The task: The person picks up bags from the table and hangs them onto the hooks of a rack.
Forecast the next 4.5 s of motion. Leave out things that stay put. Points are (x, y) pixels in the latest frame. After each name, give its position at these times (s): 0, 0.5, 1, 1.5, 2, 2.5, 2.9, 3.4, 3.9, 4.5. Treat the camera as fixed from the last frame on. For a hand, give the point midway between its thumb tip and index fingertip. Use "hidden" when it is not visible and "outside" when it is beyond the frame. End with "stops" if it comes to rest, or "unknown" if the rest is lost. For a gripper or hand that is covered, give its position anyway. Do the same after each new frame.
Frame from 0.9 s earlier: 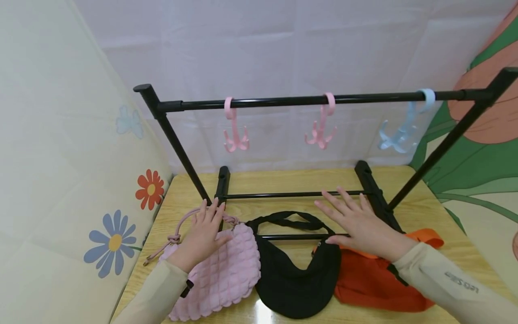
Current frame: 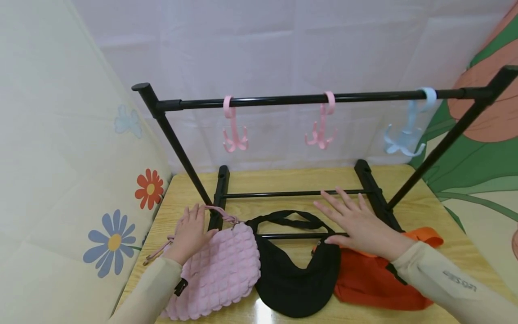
left hand: (209, 220) (206, 219) (203, 217) (200, 218) (200, 217) (195, 217) (192, 216) (190, 221) (188, 220) (187, 208)

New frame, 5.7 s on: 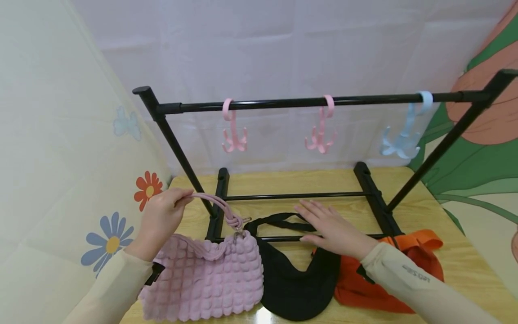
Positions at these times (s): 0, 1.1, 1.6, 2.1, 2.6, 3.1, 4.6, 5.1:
pink quilted handbag: (207, 276) (216, 248) (230, 238) (243, 238) (247, 239) (257, 240) (269, 235) (267, 231)
left hand: (192, 195) (200, 179) (210, 174) (222, 174) (230, 174) (238, 174) (235, 201) (223, 193)
right hand: (300, 224) (294, 221) (291, 216) (288, 208) (283, 201) (281, 194) (295, 177) (296, 175)

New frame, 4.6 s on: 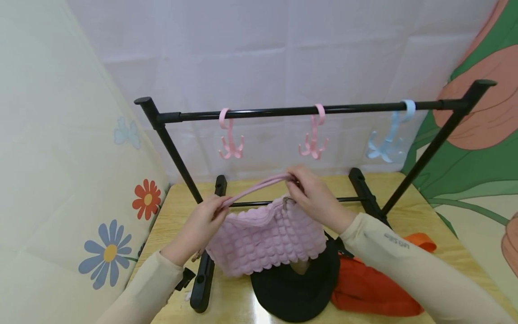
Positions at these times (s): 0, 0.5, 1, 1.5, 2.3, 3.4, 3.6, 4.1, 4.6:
pink quilted handbag: (265, 238) (263, 234) (255, 225) (248, 217) (243, 211) (238, 208) (238, 205) stops
left hand: (232, 205) (220, 198) (212, 186) (205, 179) (198, 166) (196, 152) (197, 150) (197, 145) (201, 146)
right hand: (289, 181) (290, 179) (287, 175) (282, 170) (281, 160) (275, 152) (275, 149) stops

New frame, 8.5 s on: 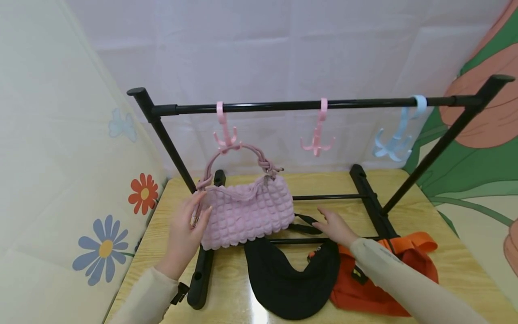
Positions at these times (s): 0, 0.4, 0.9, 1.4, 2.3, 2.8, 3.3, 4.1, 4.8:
black crescent bag: (291, 288) (291, 288) (292, 287) (295, 284) (328, 270) (343, 269) (354, 264) (377, 226) (377, 236)
left hand: (208, 204) (216, 213) (223, 217) (226, 219) (234, 224) (236, 224) (239, 224) (250, 222) (273, 209)
right hand: (319, 217) (321, 221) (325, 229) (332, 227) (343, 202) (355, 191) (367, 185) (389, 161) (383, 168)

